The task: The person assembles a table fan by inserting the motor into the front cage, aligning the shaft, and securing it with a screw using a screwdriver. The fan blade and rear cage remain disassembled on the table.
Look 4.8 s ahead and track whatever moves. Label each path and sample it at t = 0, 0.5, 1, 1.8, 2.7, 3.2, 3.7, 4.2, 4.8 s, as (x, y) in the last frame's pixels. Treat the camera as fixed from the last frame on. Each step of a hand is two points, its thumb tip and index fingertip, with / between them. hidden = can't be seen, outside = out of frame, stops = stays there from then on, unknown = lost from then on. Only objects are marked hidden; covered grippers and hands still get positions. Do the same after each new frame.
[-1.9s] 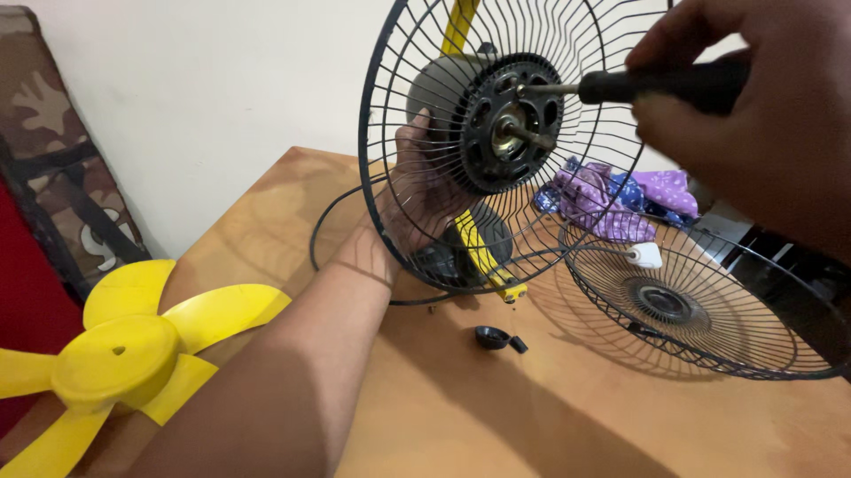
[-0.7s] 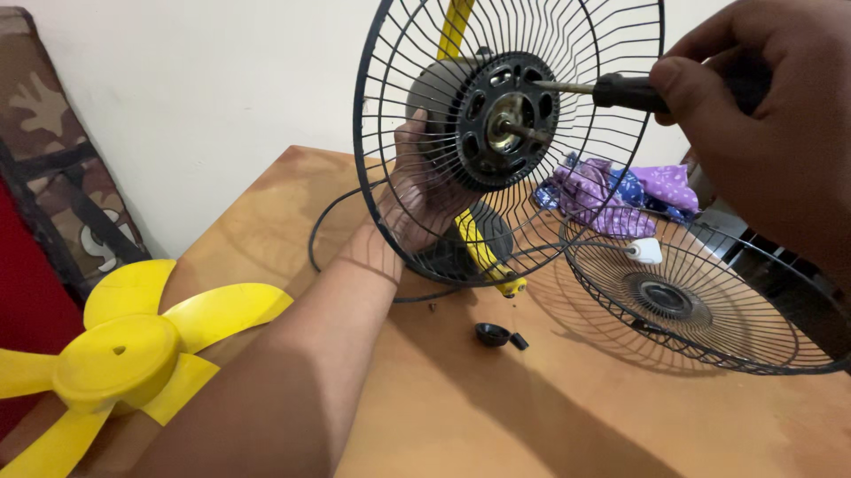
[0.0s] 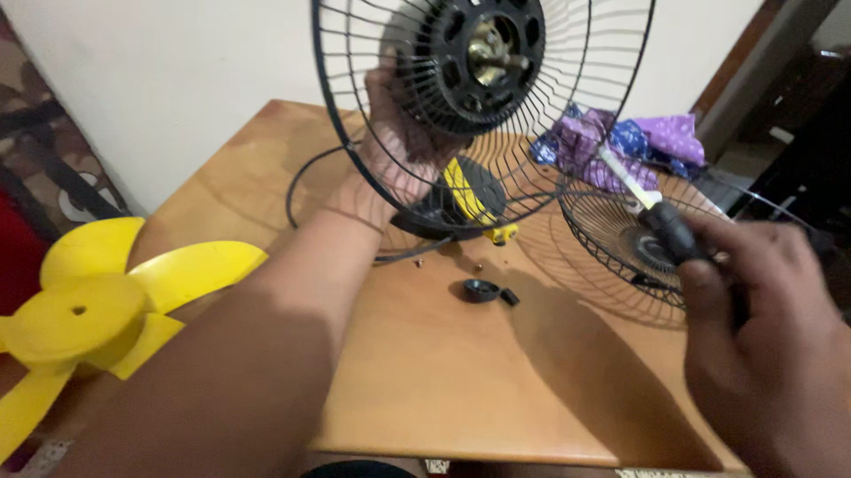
black-handled screwdriver: (669, 228) (588, 293) hidden hidden (569, 284) stops
fan motor in black housing: (449, 53) (448, 62) (455, 60) (423, 35) outside outside (181, 81) (235, 117) (253, 133)
yellow fan blade: (78, 319) (78, 319) (78, 319) (78, 319) (78, 319) (78, 319) (78, 319) outside outside
left hand: (384, 50)/(457, 44) (387, 58)/(451, 60) (391, 58)/(452, 64) (352, 49)/(418, 49) (200, 33)/outside outside (53, 92)/(178, 44) (112, 131)/(195, 85) (136, 142)/(234, 113)
right hand: (690, 262)/(690, 220) (606, 329)/(589, 301) (481, 304)/(462, 265) (529, 255)/(509, 236) (547, 230)/(535, 205) (554, 224)/(551, 201) (555, 232)/(539, 212) outside/(26, 351) outside

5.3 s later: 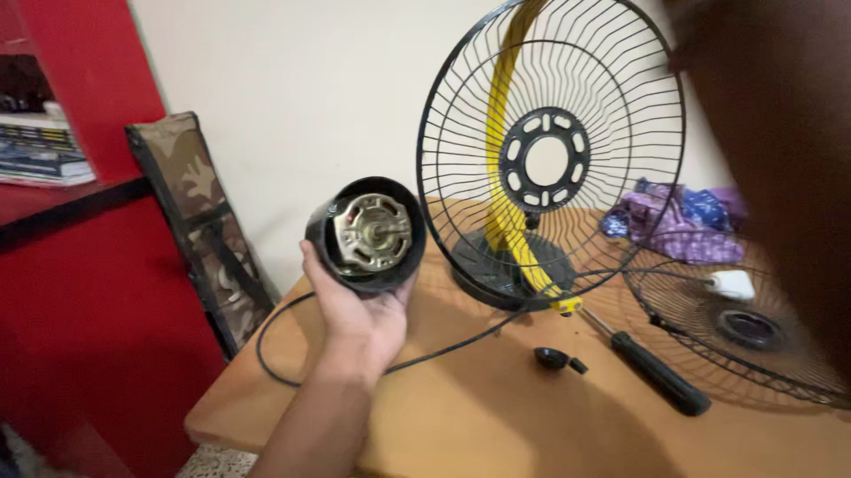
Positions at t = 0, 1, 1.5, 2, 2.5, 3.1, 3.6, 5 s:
fan motor in black housing: (368, 235) (374, 266) (368, 280) (370, 288) stops
left hand: (301, 244)/(355, 213) (299, 274)/(370, 245) (283, 296)/(368, 258) (275, 305)/(372, 256) (274, 308)/(370, 263) (268, 305)/(364, 261) (268, 309)/(365, 267) (266, 309)/(371, 262)
right hand: outside (640, 264)/(600, 246) (411, 276)/(424, 243) (431, 282)/(441, 266) (453, 291)/(434, 280) (432, 299)/(433, 292) (411, 298)/(428, 268) (373, 303)/(410, 292)

